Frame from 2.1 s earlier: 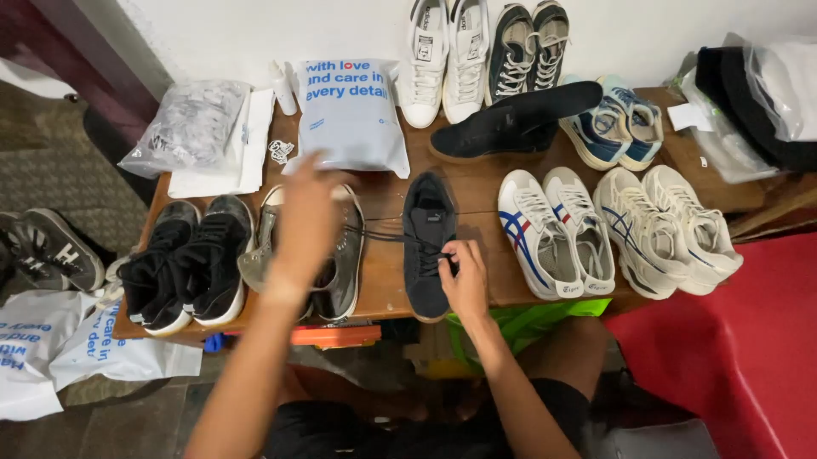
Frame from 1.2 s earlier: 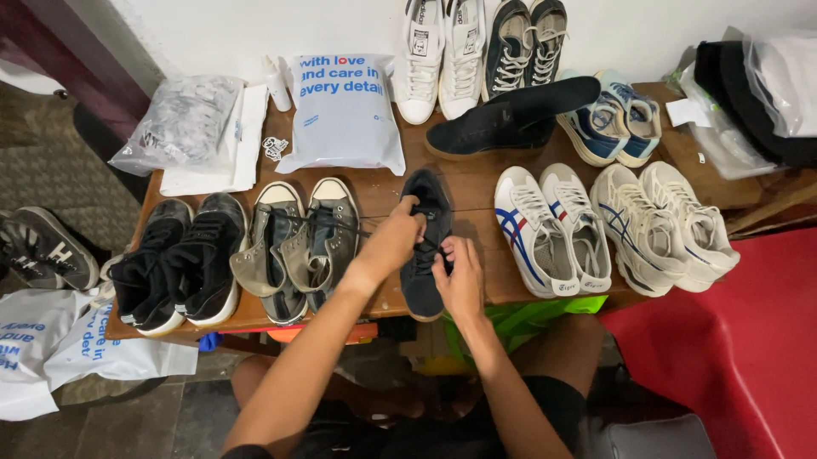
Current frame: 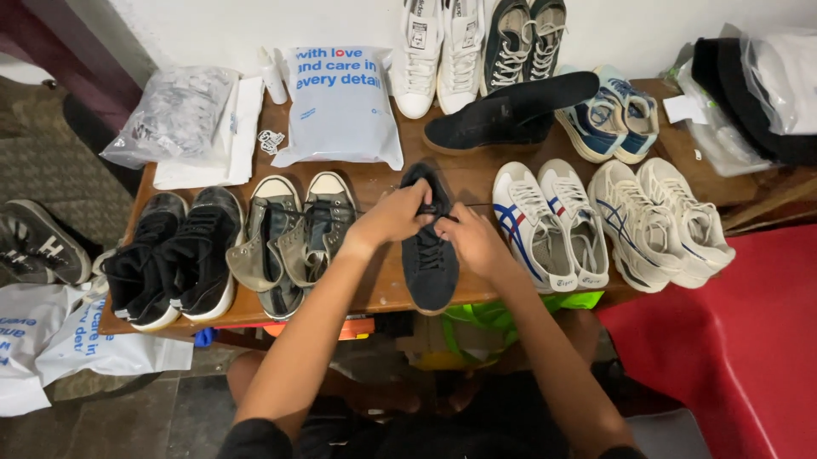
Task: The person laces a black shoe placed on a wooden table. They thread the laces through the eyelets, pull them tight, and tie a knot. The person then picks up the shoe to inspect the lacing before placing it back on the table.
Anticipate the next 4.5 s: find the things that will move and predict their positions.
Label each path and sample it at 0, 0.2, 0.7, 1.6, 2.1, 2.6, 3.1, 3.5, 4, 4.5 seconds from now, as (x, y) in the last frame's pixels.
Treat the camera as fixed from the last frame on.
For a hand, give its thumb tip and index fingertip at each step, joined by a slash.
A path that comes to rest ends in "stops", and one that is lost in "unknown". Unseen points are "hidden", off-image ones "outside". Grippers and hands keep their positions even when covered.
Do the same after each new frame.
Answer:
black shoelace: (429, 242) (429, 242) (424, 242) (422, 246) (456, 237) (503, 234) (510, 232) (505, 250) (505, 240) (501, 242)
left hand: (434, 218)/(426, 206) (441, 211)/(432, 214) (441, 206)/(443, 206) (409, 216)/(403, 203) (403, 228)/(389, 247) (401, 246)/(399, 249) (399, 251)/(393, 236) (428, 215)/(431, 205) (423, 211)/(427, 210) (425, 209)/(430, 207)
right hand: (437, 226)/(445, 232) (440, 232)/(444, 232) (432, 239)/(438, 242) (425, 241)/(427, 234) (511, 223)/(511, 213) (583, 217)/(581, 213) (598, 231)/(605, 208) (602, 242)/(592, 234) (623, 220)/(612, 198) (630, 225)/(597, 216)

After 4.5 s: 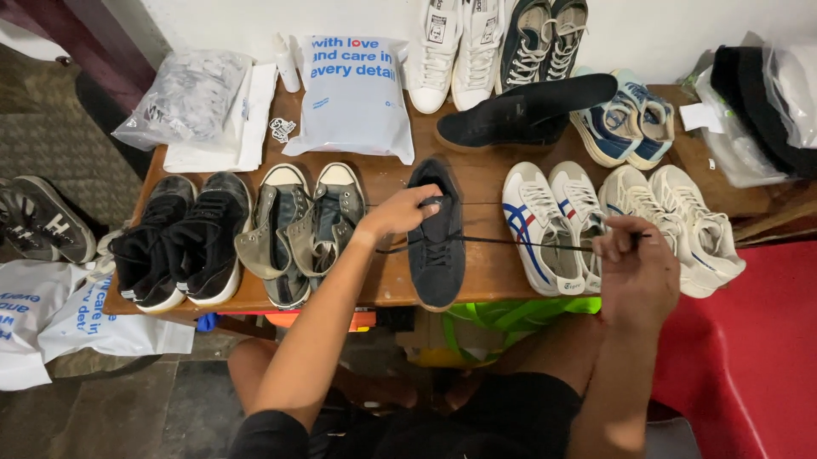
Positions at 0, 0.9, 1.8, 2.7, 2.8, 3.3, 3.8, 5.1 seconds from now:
black shoelace: (517, 242) (449, 244) (436, 246) (437, 244) (437, 244) (430, 242) (409, 262) (407, 238)
left hand: (440, 205)/(444, 203) (443, 203)/(448, 202) (443, 202)/(448, 202) (447, 203)/(452, 193) (449, 200)/(453, 191) (448, 203)/(453, 201) (447, 204)/(449, 204) (402, 224)/(417, 223)
right hand: (651, 231)/(617, 220) (463, 234)/(462, 234) (452, 233)/(449, 236) (449, 230)/(452, 238) (444, 236)/(444, 232) (432, 235)/(434, 235) (355, 311)/(343, 312) (458, 230)/(448, 226)

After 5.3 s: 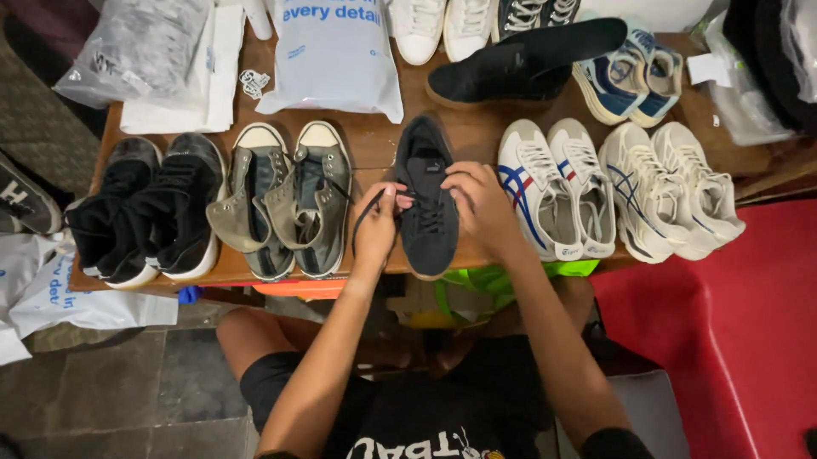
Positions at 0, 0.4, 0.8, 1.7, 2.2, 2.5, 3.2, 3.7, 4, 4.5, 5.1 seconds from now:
black shoelace: (396, 201) (405, 199) (403, 200) (409, 204) (407, 204) (408, 203) (406, 206) (405, 204) (409, 202) (408, 214) (414, 230)
left hand: (388, 186)/(404, 187) (408, 182)/(422, 185) (394, 184)/(412, 186) (405, 192)/(411, 187) (410, 192)/(410, 185) (409, 191)/(408, 186) (418, 205)/(419, 196) (405, 196)/(407, 187) (402, 196)/(404, 195) (415, 201)/(423, 198) (426, 203)/(422, 207)
right hand: (455, 188)/(446, 188) (452, 202)/(446, 200) (449, 201)/(440, 205) (440, 208)/(441, 202) (441, 205)/(441, 203) (441, 209)/(441, 204) (443, 207)/(442, 205) (443, 198)/(440, 201) (438, 203)/(441, 202) (442, 204)/(447, 206) (446, 202)/(449, 207)

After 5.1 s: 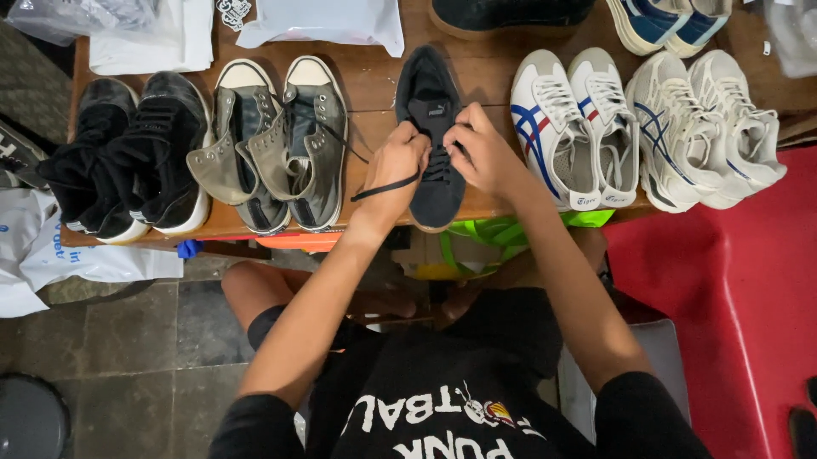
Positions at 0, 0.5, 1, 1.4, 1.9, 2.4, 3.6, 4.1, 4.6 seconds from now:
black shoelace: (415, 176) (414, 179) (414, 179) (415, 180) (410, 178) (417, 170) (392, 120) (343, 111) (360, 134)
left hand: (428, 146)/(423, 150) (426, 145)/(417, 150) (418, 141)/(416, 151) (417, 128)/(419, 146) (427, 146)/(414, 152) (431, 144)/(426, 141) (360, 97)/(349, 82) (217, 62)/(221, 55) (229, 100)/(242, 97)
right hand: (449, 144)/(453, 149) (452, 143)/(449, 147) (452, 142)/(449, 146) (444, 143)/(447, 147) (441, 148)/(441, 147) (442, 151)/(451, 149) (473, 146)/(473, 126) (463, 153)/(458, 130) (462, 136)/(447, 120)

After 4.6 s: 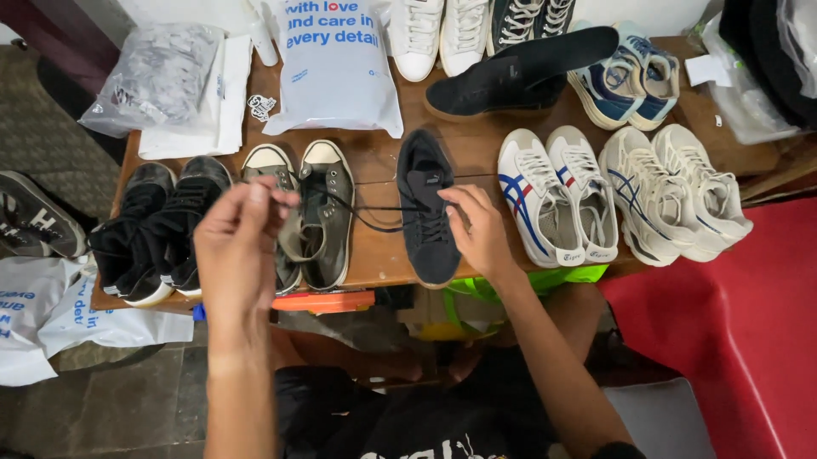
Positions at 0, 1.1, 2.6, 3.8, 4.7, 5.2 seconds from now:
black shoelace: (364, 209) (397, 229) (416, 226) (412, 224) (437, 207) (433, 208)
left hand: (260, 187)/(270, 184) (408, 232)/(391, 222) (398, 214)/(400, 216) (395, 211)/(417, 189) (390, 205)/(409, 194) (377, 199)/(374, 180)
right hand: (452, 206)/(439, 194) (419, 226)/(406, 225) (417, 206)/(416, 206) (418, 204)/(422, 208) (495, 192)/(495, 192) (491, 192)/(494, 193)

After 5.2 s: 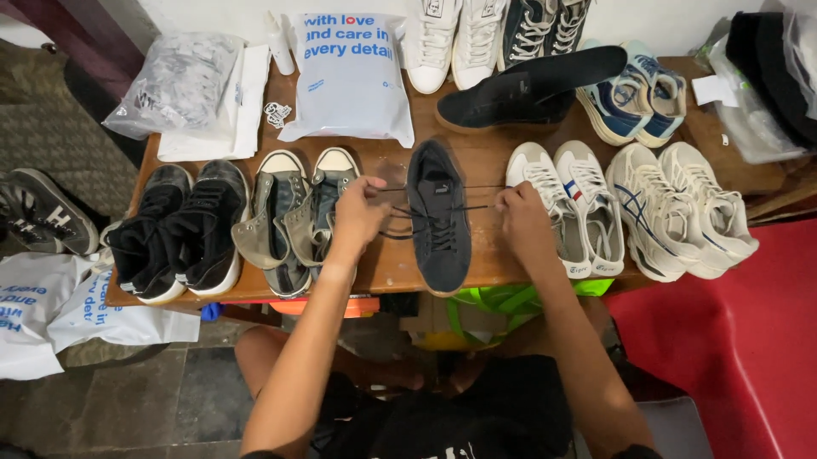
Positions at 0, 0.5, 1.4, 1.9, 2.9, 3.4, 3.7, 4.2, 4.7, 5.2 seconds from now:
black suede sneaker: (439, 218) (439, 217) (437, 216) (438, 216) (436, 218) (437, 219) (435, 218) (436, 220) (434, 219) (423, 228)
black shoelace: (440, 217) (440, 222) (447, 212) (450, 215) (439, 225) (442, 221) (446, 204) (431, 226) (426, 233) (457, 222)
left hand: (387, 206)/(384, 187) (411, 204)/(424, 198) (409, 205)/(418, 206) (423, 209)/(423, 201) (435, 188)/(446, 186) (435, 192)/(438, 195) (430, 197)/(440, 195) (426, 178)/(410, 204) (433, 180)/(419, 206) (428, 185)/(403, 211)
right hand: (498, 203)/(501, 204) (469, 204)/(464, 195) (518, 192)/(519, 195) (530, 190)/(534, 188) (455, 201)/(457, 206) (459, 197)/(459, 200) (470, 185)/(468, 180) (417, 179)/(418, 167) (426, 237)/(424, 229) (520, 211)/(520, 188)

